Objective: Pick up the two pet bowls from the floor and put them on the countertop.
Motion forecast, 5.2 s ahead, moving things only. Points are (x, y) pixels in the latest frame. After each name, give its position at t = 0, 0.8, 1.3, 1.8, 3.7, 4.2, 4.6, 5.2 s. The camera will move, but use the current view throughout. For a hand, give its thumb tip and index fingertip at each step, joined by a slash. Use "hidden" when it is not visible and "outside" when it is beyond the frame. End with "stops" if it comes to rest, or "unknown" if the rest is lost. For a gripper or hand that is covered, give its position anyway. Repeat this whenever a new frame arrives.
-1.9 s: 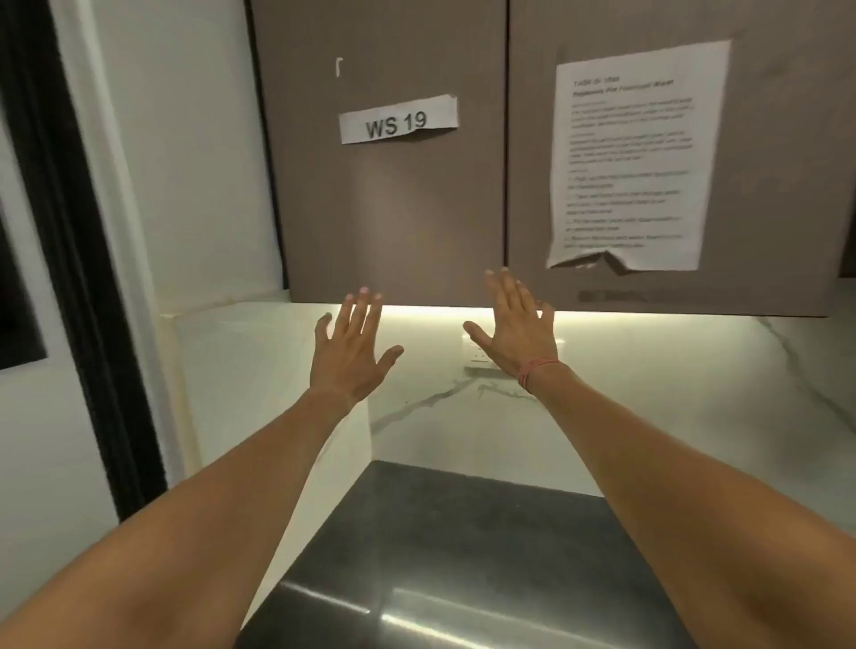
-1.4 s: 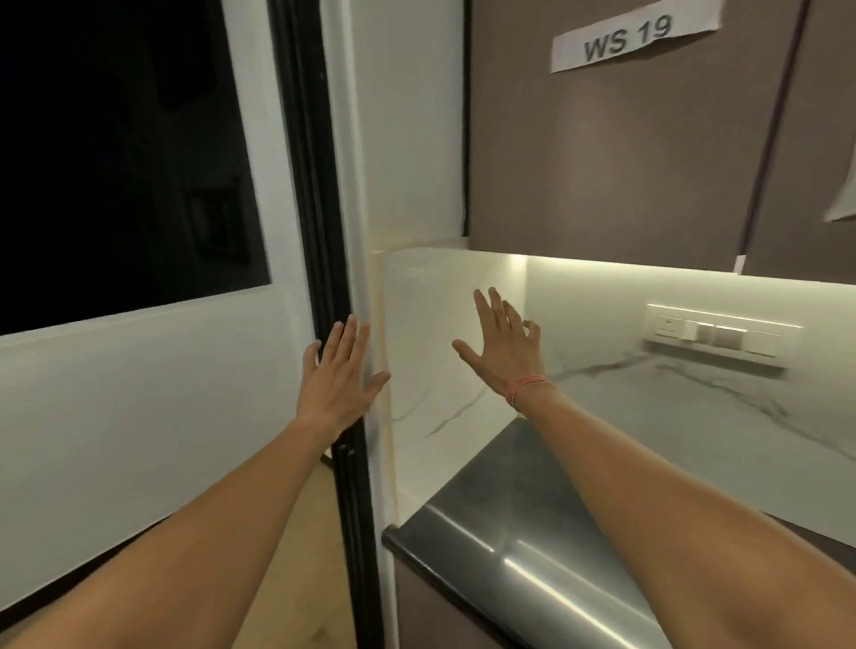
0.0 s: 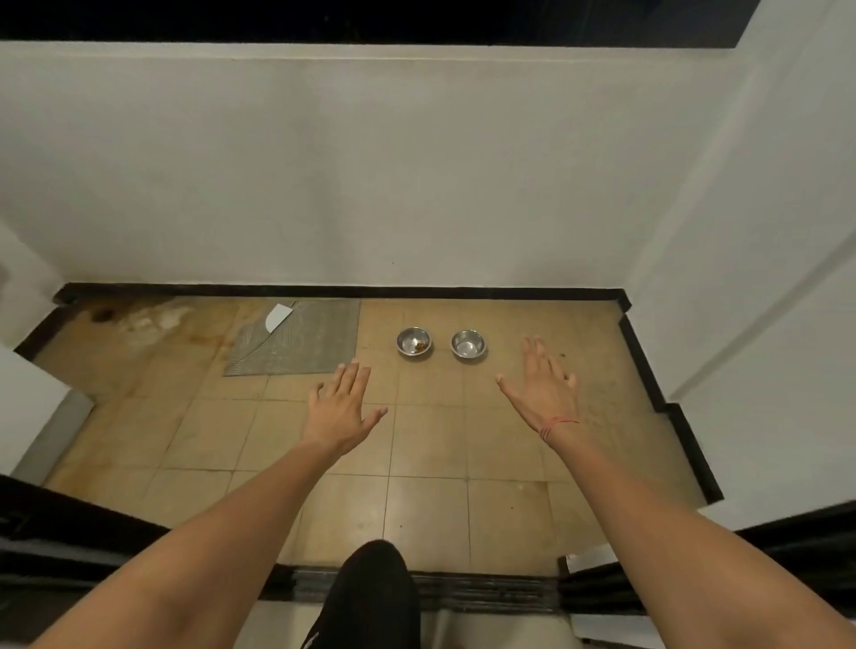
steel bowl with kibble: (415, 343) (415, 343) (415, 343) (415, 343) hidden (407, 266) (406, 222) (396, 186)
steel bowl with water: (468, 345) (468, 345) (468, 345) (468, 345) (469, 317) (462, 273) (468, 224) (479, 184)
left hand: (383, 401)/(362, 361) (390, 293)/(378, 276) (414, 267)/(401, 256) (429, 292)/(420, 284) unknown
right hand: (500, 371)/(527, 336) (471, 277)/(488, 258) (479, 253)/(491, 242) (466, 290)/(477, 280) (482, 325)/(484, 322) (477, 276)/(479, 273) (487, 225)/(489, 225) (502, 189)/(504, 186)

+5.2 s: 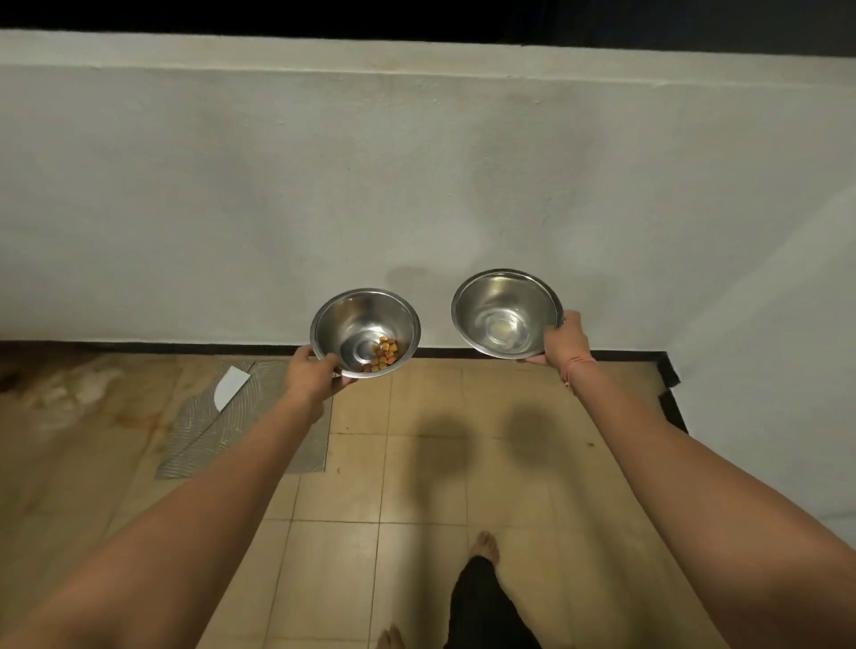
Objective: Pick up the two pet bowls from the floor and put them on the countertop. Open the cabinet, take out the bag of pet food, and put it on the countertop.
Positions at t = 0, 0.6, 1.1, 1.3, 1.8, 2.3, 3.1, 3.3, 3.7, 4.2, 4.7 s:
steel bowl with kibble: (365, 332) (347, 509) outside hidden hidden hidden hidden hidden hidden hidden hidden
steel bowl with water: (507, 313) (601, 449) outside outside hidden hidden hidden hidden hidden hidden hidden
left hand: (337, 366)/(326, 350) (301, 526)/(298, 491) outside outside unknown
right hand: (549, 333)/(550, 321) (680, 525)/(680, 474) outside unknown

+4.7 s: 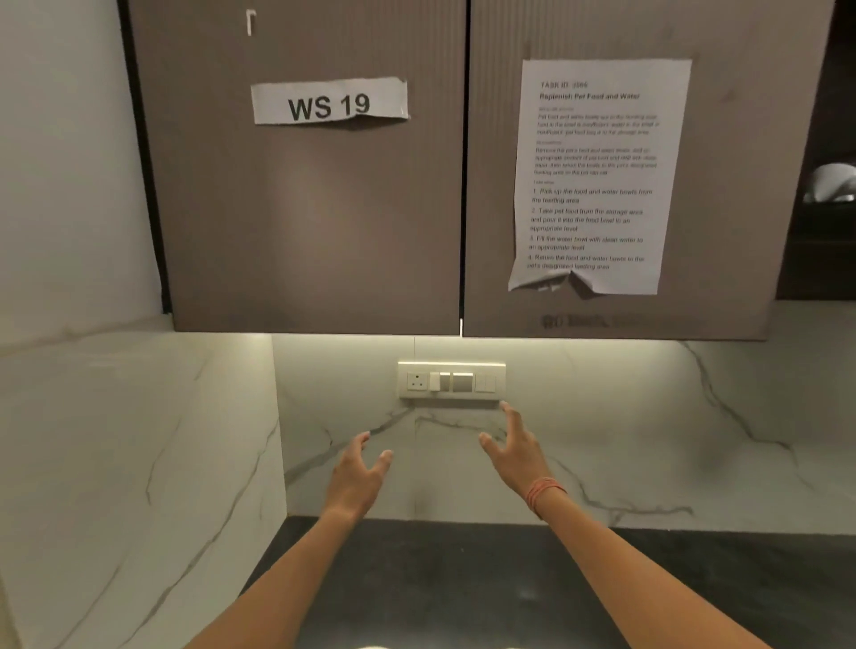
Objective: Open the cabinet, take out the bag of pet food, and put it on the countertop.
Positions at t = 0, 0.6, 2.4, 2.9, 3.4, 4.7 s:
brown cabinet door with WS 19 label: (305, 154) (303, 114) outside outside outside outside
left hand: (389, 452)/(368, 435) (402, 313)/(410, 320) unknown
right hand: (482, 438)/(501, 405) (444, 350)/(466, 322) outside outside (118, 328)/(132, 268) (271, 274)/(310, 249)

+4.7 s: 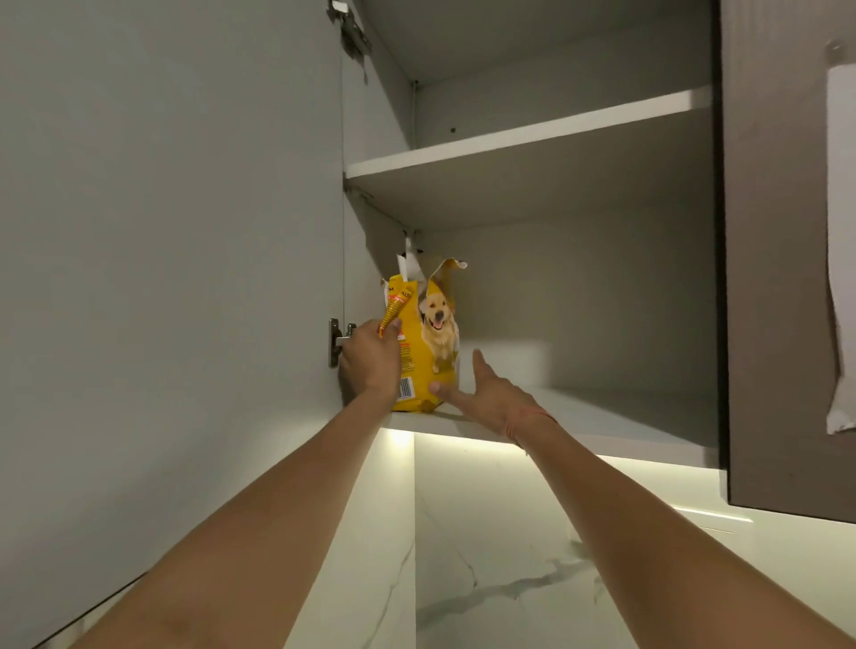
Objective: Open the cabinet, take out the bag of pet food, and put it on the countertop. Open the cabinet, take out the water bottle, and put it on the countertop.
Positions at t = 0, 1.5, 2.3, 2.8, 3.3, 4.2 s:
brown cabinet door with WS 19 label: (167, 261) (167, 261) (167, 261) (310, 241) (474, 218) (474, 256)
yellow pet food bag: (423, 343) outside outside stops
left hand: (391, 314)/(389, 328) outside outside unknown
right hand: (427, 382)/(470, 347) outside outside/(257, 577) outside (663, 579)/(622, 501) (665, 588)/(638, 500)

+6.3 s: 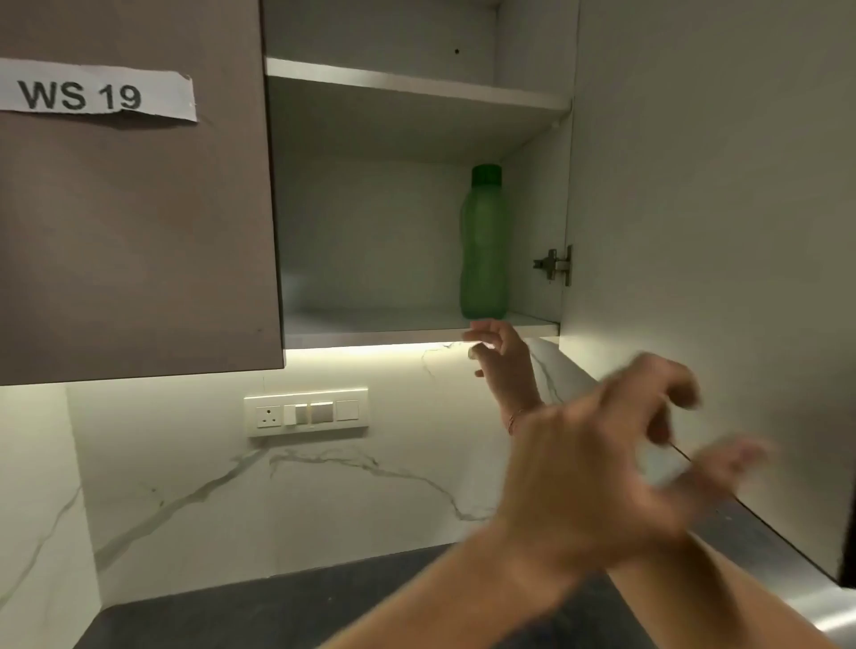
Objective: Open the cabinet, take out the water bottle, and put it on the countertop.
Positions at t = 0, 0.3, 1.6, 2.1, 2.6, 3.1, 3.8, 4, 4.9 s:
brown cabinet door with instruction sheet: (716, 227) (716, 227) (716, 227) (716, 227) (716, 227) (716, 227) (718, 264) (663, 268) (440, 202)
green water bottle: (484, 244) (484, 244) (515, 310) (534, 634) outside outside outside stops
left hand: (762, 448)/(692, 406) (445, 325)/(435, 310) (468, 382)/(468, 356) outside/(501, 643) outside outside (461, 543)/(489, 510) (498, 499)/(502, 449) (318, 417)/(338, 342)

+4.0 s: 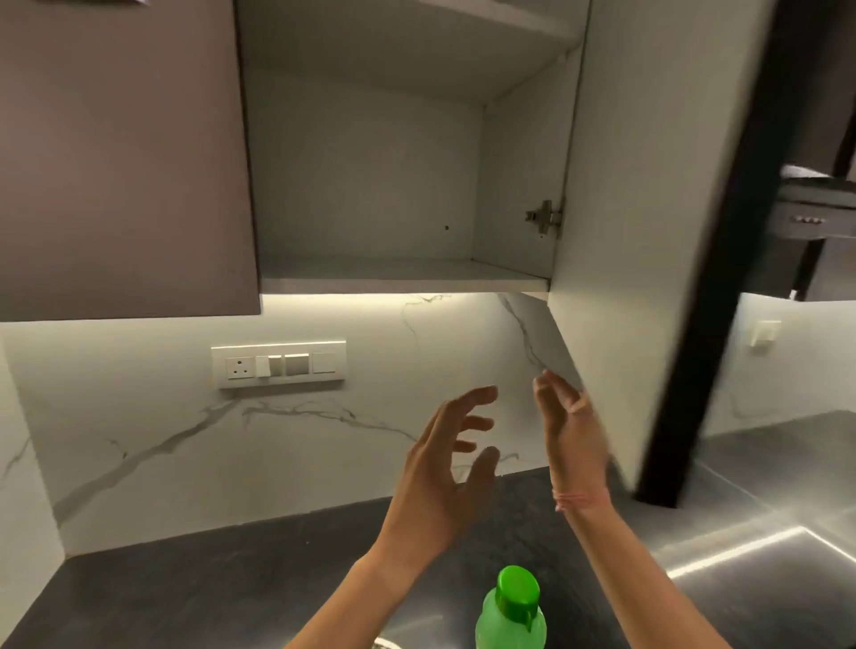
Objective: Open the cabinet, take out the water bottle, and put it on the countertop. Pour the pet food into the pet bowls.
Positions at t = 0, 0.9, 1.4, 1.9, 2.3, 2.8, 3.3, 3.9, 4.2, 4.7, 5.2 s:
brown cabinet door with instruction sheet: (669, 221) (430, 139) (439, 204) (373, 266) stops
left hand: (495, 450)/(503, 400) (298, 367)/(321, 287) (301, 370)/(317, 296) (239, 460)/(252, 400) outside outside outside outside outside outside outside
right hand: (535, 369)/(547, 351) (423, 378)/(430, 297) (423, 368)/(423, 296) (340, 451)/(353, 378) outside outside outside outside outside (94, 637)/outside outside

